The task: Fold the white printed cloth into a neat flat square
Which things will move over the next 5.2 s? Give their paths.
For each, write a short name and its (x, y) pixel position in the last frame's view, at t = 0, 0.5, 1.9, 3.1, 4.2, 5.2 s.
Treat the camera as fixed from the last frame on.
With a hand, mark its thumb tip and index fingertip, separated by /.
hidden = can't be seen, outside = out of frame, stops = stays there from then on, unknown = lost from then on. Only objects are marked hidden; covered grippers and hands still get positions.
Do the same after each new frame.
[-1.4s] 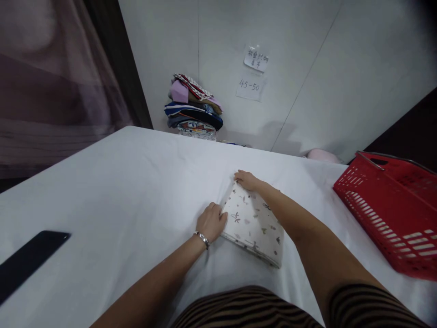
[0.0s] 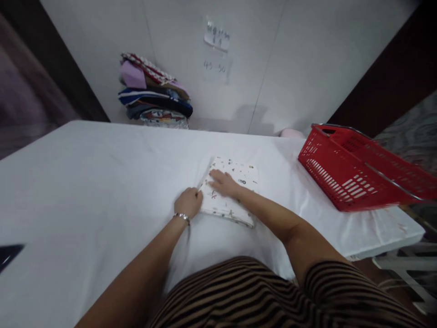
left hand: (200, 191)/(198, 198) (202, 192)/(198, 197) (215, 207)/(213, 212) (200, 203)/(211, 200) (193, 207)/(206, 202) (190, 212)/(203, 202)
right hand: (209, 184)/(210, 173) (232, 206)/(226, 201) (240, 212)/(239, 218) (239, 221)/(234, 215) (236, 222)/(230, 218) (221, 204)/(217, 191)

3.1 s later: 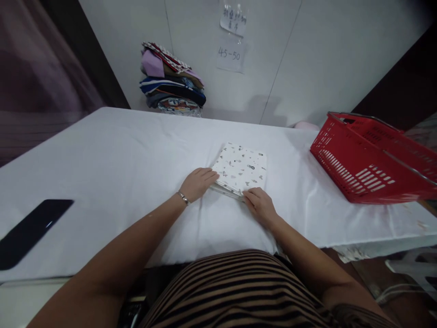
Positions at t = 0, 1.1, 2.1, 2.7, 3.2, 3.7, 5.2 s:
left hand: (210, 181)/(219, 179) (204, 184)/(215, 181) (201, 188)/(213, 181) (199, 189)/(212, 181) (199, 189)/(212, 181) (199, 188)/(212, 181) (209, 188)/(214, 178)
right hand: (245, 198)/(240, 194) (242, 199)/(237, 196) (229, 184)/(226, 172) (218, 174)/(217, 162) (215, 167)/(214, 155) (223, 155)/(225, 147) (247, 187)/(242, 181)

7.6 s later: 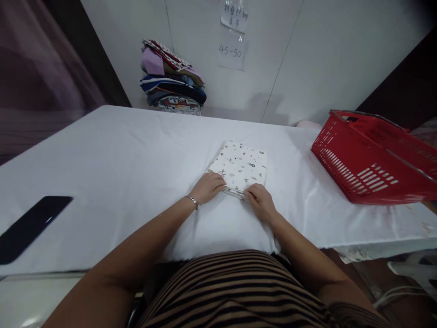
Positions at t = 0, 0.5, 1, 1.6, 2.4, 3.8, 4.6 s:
left hand: (226, 186)/(226, 188) (226, 189)/(226, 186) (226, 184)/(225, 185) (220, 179)/(225, 179) (206, 180)/(215, 179) (225, 196)/(232, 185) (223, 173)/(219, 162)
right hand: (247, 192)/(244, 195) (245, 194)/(243, 194) (244, 195)/(243, 194) (247, 191)/(244, 192) (244, 195)/(240, 194) (233, 198)/(229, 182) (231, 205)/(226, 187)

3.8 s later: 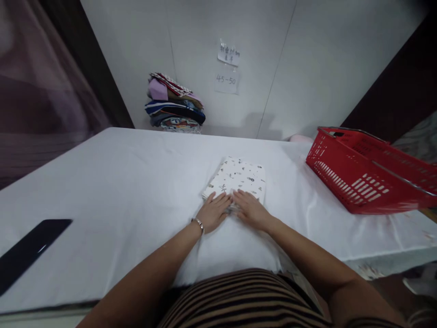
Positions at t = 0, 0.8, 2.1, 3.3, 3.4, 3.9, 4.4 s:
white printed cloth: (238, 183) (238, 183) (238, 183) (237, 181) (233, 182) (213, 183) (218, 185)
left hand: (228, 212)/(233, 201) (225, 188)/(220, 178) (223, 189)/(220, 179) (221, 175)/(214, 177) (219, 173)/(212, 175) (204, 173)/(200, 168) (206, 170)/(204, 164)
right hand: (235, 214)/(231, 197) (234, 222)/(228, 203) (230, 172)/(231, 162) (253, 189)/(252, 185) (249, 193)/(247, 189) (227, 179)/(225, 177) (214, 171)/(210, 165)

